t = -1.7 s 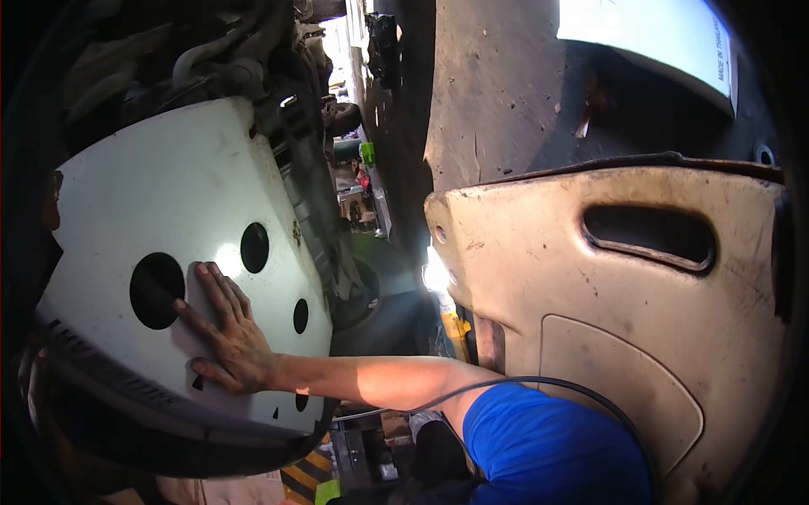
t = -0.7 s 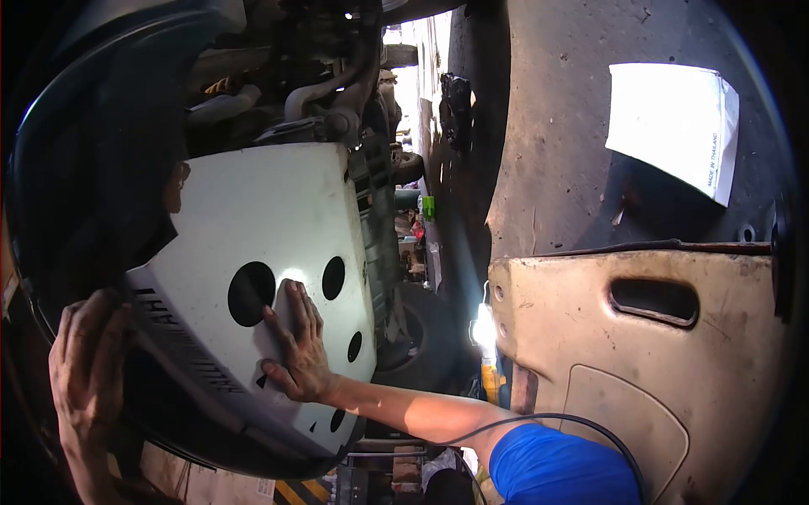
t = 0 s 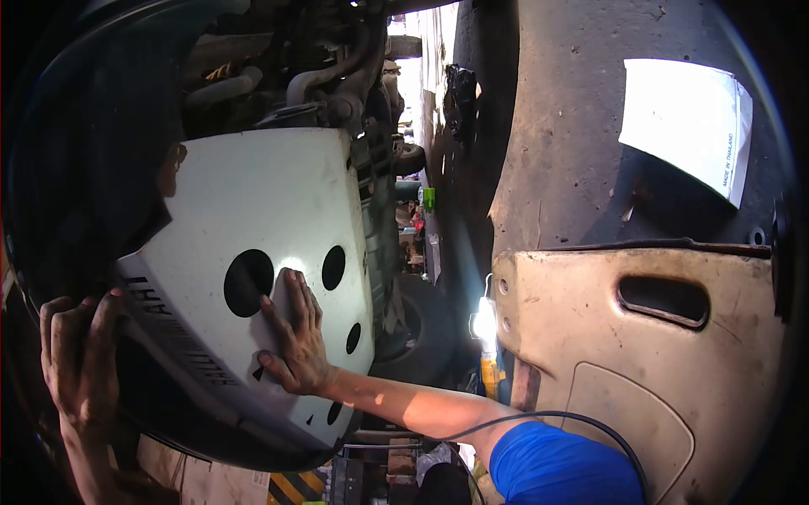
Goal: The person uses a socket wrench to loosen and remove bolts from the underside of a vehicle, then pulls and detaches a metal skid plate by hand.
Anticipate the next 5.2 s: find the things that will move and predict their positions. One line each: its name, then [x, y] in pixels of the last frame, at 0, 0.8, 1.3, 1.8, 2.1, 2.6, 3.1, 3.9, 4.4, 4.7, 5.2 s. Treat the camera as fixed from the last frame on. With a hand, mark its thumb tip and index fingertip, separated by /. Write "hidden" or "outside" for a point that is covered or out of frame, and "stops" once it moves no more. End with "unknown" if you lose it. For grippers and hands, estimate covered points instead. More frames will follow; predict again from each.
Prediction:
white metal Ralliart skid plate: [260, 277] [259, 278] [253, 284] [244, 295] [252, 288] [252, 289] [250, 289] [257, 287] [257, 355] [258, 328] [258, 292]
left hand: [106, 324]/[106, 288] [102, 327]/[107, 286] [118, 339]/[120, 297] [119, 346]/[110, 310] [119, 340]/[109, 301] [120, 333]/[113, 300] [125, 337]/[110, 309] [113, 334]/[135, 282] [415, 454]/[413, 430] [484, 433]/[485, 418] [335, 412]/[334, 394]

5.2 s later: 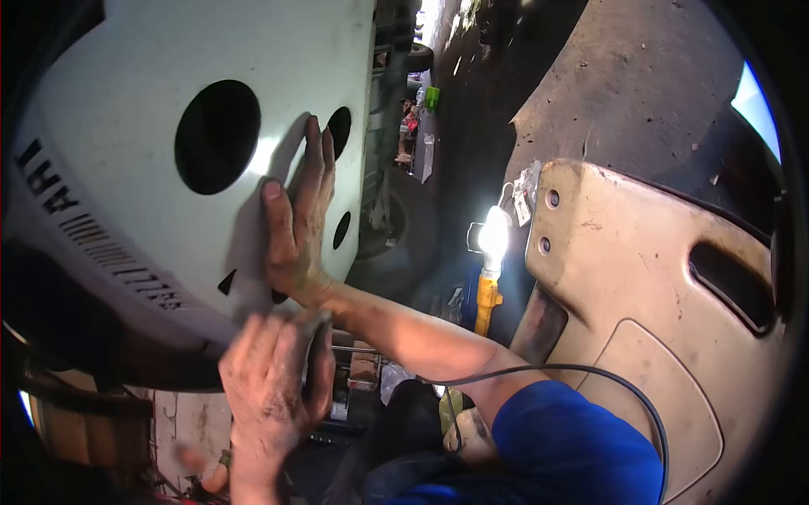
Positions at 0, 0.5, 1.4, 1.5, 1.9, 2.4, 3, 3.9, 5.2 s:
white metal Ralliart skid plate: [221, 158] [227, 147] [225, 147] [225, 148] [220, 148] [224, 163] [207, 177] [239, 157] [520, 64]
left hand: [317, 339]/[318, 314] [273, 224]/[284, 159] [252, 240]/[252, 187] [259, 238]/[260, 189] [249, 230]/[253, 198] [252, 246]/[249, 211] [214, 262]/[221, 234] [229, 268]/[244, 212] [574, 144]/[558, 107]
right hand: [268, 187]/[319, 125] [372, 143]/[378, 139] [363, 149]/[371, 142] [367, 144]/[371, 146] [361, 149]/[364, 148] [357, 153]/[358, 148] [361, 167]/[359, 155] [394, 173]/[395, 166] [495, 150]/[487, 137]

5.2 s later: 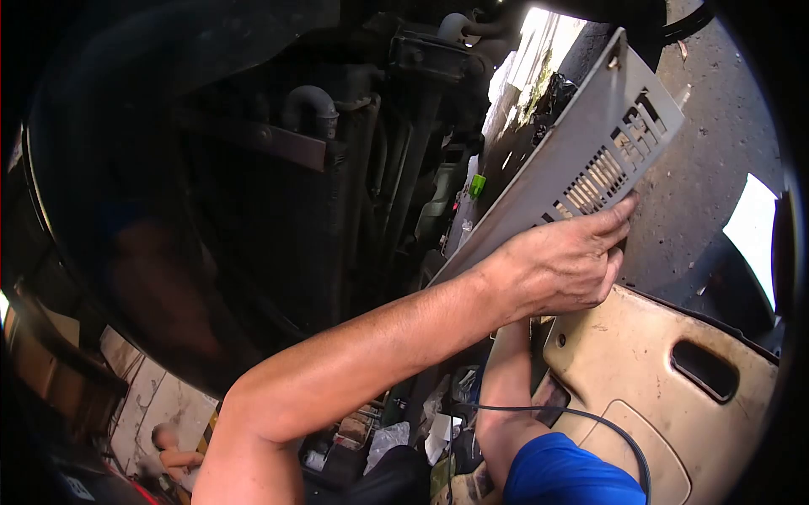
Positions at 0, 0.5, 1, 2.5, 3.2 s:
white metal Ralliart skid plate: [569, 189] [528, 177] [537, 189] [555, 199] [555, 199]
left hand: [596, 269]/[591, 242] [580, 219]/[577, 200] [512, 255]/[531, 211] [479, 381]/[477, 339] [402, 445]/[407, 434]
right hand: [534, 255]/[528, 242] [549, 246]/[551, 235] [527, 254]/[529, 238] [533, 209]/[522, 195] [416, 288]/[402, 298]

